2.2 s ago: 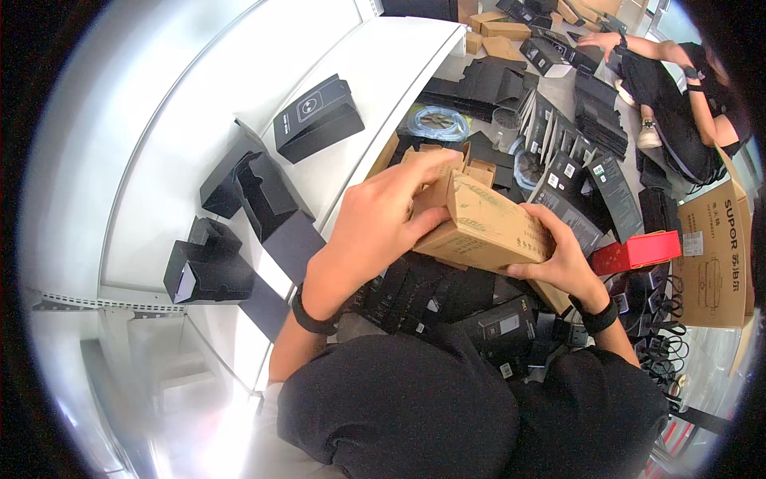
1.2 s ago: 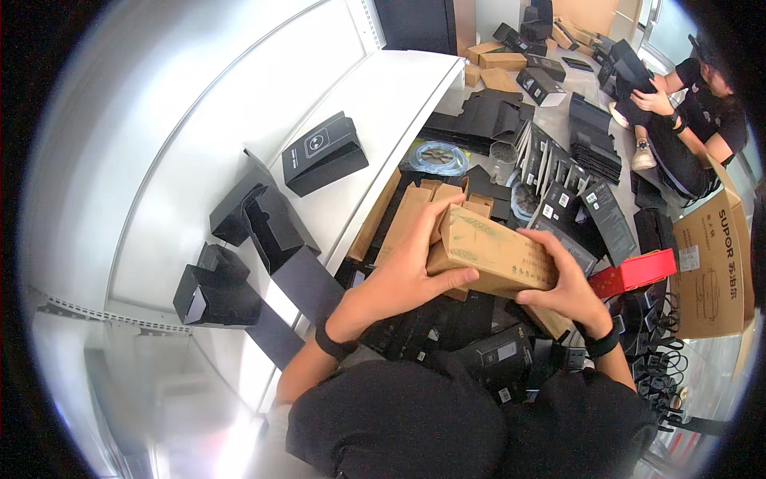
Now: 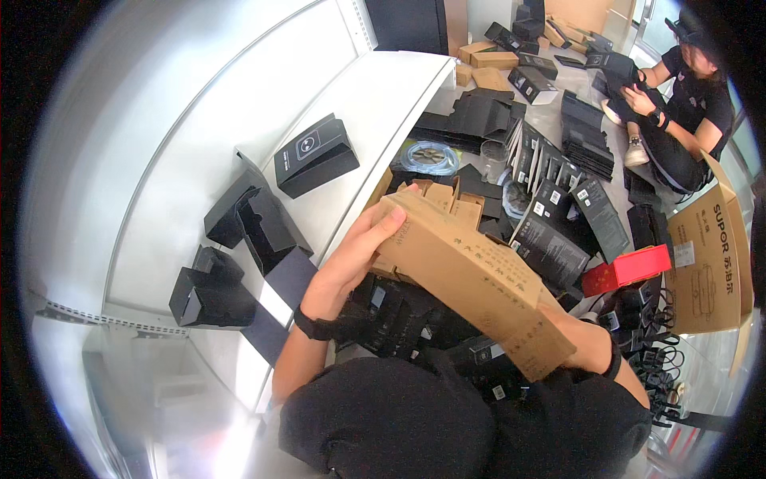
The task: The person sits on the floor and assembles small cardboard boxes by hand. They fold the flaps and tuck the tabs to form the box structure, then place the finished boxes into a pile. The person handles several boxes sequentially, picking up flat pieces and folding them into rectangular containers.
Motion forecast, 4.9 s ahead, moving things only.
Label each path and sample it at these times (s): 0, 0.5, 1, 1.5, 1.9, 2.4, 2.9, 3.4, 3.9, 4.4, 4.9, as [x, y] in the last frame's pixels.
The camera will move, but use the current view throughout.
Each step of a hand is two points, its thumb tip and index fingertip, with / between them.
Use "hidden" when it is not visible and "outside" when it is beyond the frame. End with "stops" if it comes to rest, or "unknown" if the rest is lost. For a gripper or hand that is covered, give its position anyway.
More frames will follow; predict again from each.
brown cardboard box with green side: [461, 272] [499, 232] [523, 213] stops
brown cardboard cup box: [438, 199] [438, 199] [428, 232] [430, 227] [430, 223] [431, 223] [429, 228] [432, 222] [434, 213] [427, 223] [427, 224]
left hand: [400, 201]/[418, 190] [430, 245]/[418, 190] [402, 277]/[431, 245] [399, 260]/[424, 234] [400, 246]/[420, 226] [400, 249]/[417, 231] [394, 256]/[408, 236] [409, 254]/[417, 235] [439, 250]/[419, 220] [407, 231]/[397, 216] [403, 241]/[405, 225]
right hand: [516, 349]/[500, 311] [558, 272]/[552, 246] [587, 237]/[571, 227] [592, 243]/[572, 232] [591, 237]/[575, 228] [593, 239]/[577, 231] [593, 238]/[579, 230] [590, 240]/[575, 230] [574, 253]/[569, 232] [576, 247]/[565, 234] [581, 247]/[573, 228]

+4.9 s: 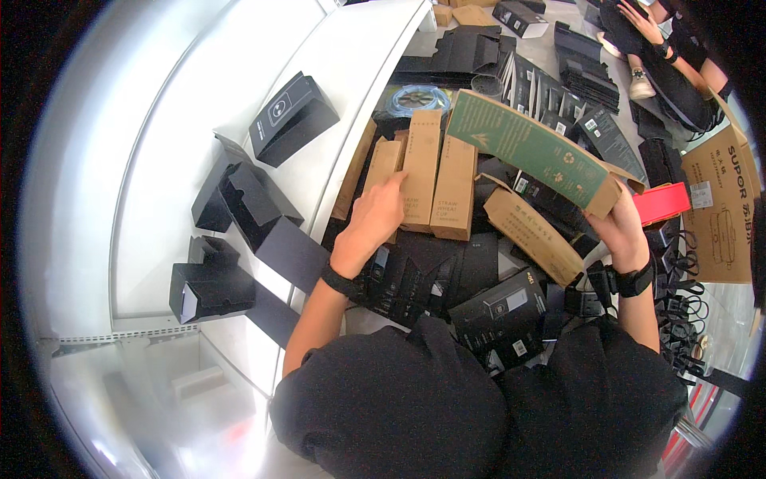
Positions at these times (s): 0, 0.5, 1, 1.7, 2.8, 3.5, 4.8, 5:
brown cardboard box with green side: [534, 147] [517, 173] [456, 187] [483, 211] [471, 222] [477, 216] [473, 213] [463, 200]
brown cardboard cup box: [420, 170] [434, 134] stops
left hand: [399, 193]/[399, 175] [429, 197]/[416, 124] [465, 227]/[421, 132] [481, 234]/[475, 169] [467, 234]/[489, 185] [472, 234]/[488, 179] [473, 232]/[482, 180] [462, 223]/[464, 167]
right hand: [597, 183]/[586, 162] [601, 180]/[581, 174] [566, 175]/[550, 169] [503, 241]/[502, 167] [500, 253]/[502, 228] [499, 252]/[497, 221] [493, 248]/[486, 218] [498, 238]/[483, 203]

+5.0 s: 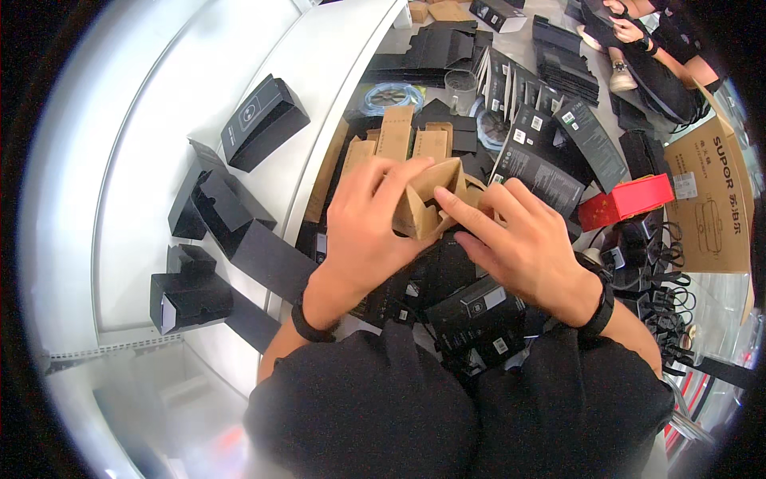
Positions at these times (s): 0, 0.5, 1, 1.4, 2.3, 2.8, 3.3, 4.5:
brown cardboard box with green side: [430, 200] [433, 203] [435, 185] [349, 138] [382, 178] [373, 176] [377, 179] [412, 183]
left hand: [431, 224]/[430, 166] [438, 224]/[437, 166] [433, 220]/[440, 180] [301, 158]/[274, 133] [283, 145]/[315, 124] [281, 147]/[313, 128] [275, 144]/[311, 122] [339, 156]/[355, 142]
right hand: [468, 238]/[450, 202] [465, 230]/[450, 206] [452, 226]/[451, 191] [502, 126]/[506, 108] [469, 250]/[452, 239] [482, 267]/[440, 245] [479, 274]/[431, 260] unknown

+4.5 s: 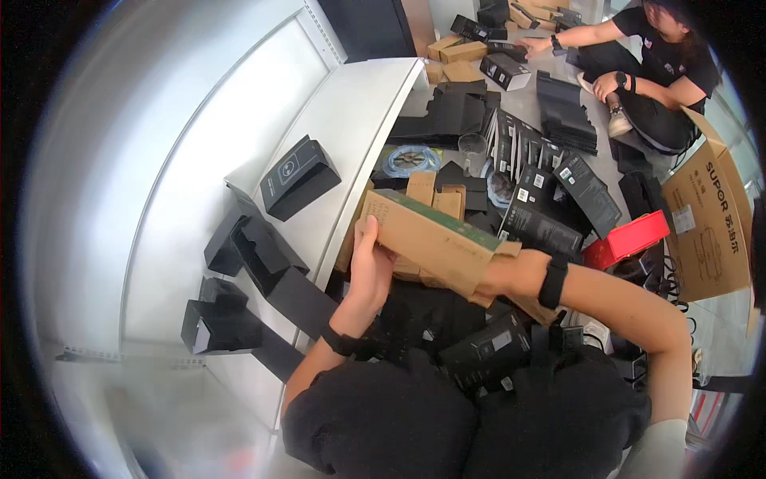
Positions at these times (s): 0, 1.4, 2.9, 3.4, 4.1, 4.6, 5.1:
brown cardboard box with green side: [431, 239] [465, 262] [462, 266] [468, 271] [412, 189] [445, 222] [404, 210]
left hand: [371, 215]/[383, 203] [413, 239]/[419, 242] [420, 244]/[427, 241] [424, 241]/[430, 229] [358, 210]/[378, 205] [411, 238]/[434, 236] [384, 232]/[388, 225]

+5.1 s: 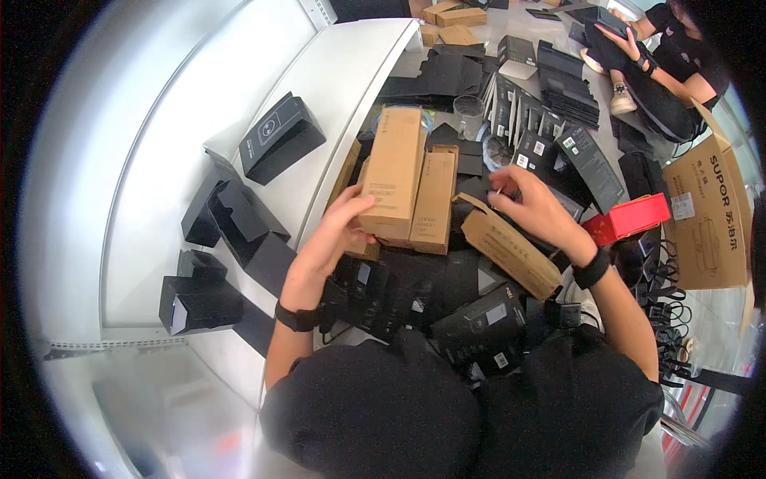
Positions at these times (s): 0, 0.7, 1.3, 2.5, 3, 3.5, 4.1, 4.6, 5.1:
brown cardboard straw wheat cup box: [511, 253] [508, 211] [446, 216] [466, 205] [469, 223] [461, 234] [458, 233] stops
left hand: [370, 195]/[375, 189] [418, 229]/[411, 203] [431, 216]/[444, 210] [416, 201]/[393, 138] [431, 237]/[428, 168] [436, 245]/[437, 174] [425, 235]/[436, 177] [425, 243]/[430, 183] [445, 255]/[432, 188]
right hand: [488, 203]/[495, 179] [509, 219]/[516, 172] [456, 170]/[444, 173] [483, 233]/[446, 169] [462, 244]/[448, 174] [460, 249]/[446, 195] [458, 244]/[443, 198] [454, 255]/[443, 201] [452, 276]/[450, 188]

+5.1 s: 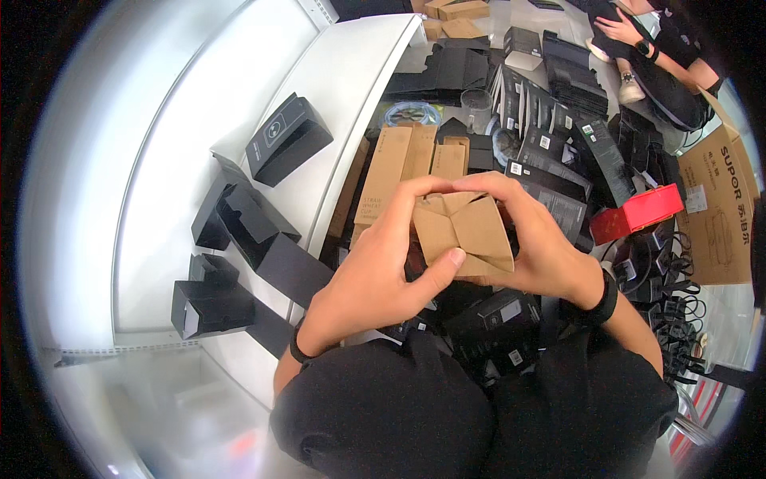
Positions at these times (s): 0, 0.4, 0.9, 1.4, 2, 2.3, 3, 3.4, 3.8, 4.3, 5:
brown cardboard straw wheat cup box: [463, 234] [467, 230] [473, 260] [472, 267] [470, 268] [467, 270] [459, 254] [460, 262] [455, 252] [449, 254] [443, 263]
left hand: [456, 253]/[441, 184] [452, 259]/[444, 185] [440, 305]/[449, 259] [448, 312]/[444, 266] [457, 311]/[442, 263] [456, 314]/[442, 259] [442, 263]/[440, 238] [442, 269]/[434, 247] [464, 290]/[446, 229] [446, 276]/[437, 242] [461, 307]/[419, 239]
right hand: [464, 274]/[460, 184] [470, 269]/[459, 181] [479, 309]/[442, 214] [479, 309]/[443, 225] [477, 303]/[444, 226] [481, 301]/[446, 228] [472, 292]/[455, 228] [469, 297]/[449, 240] [459, 289]/[450, 229] [460, 273]/[444, 217] [451, 308]/[438, 241]

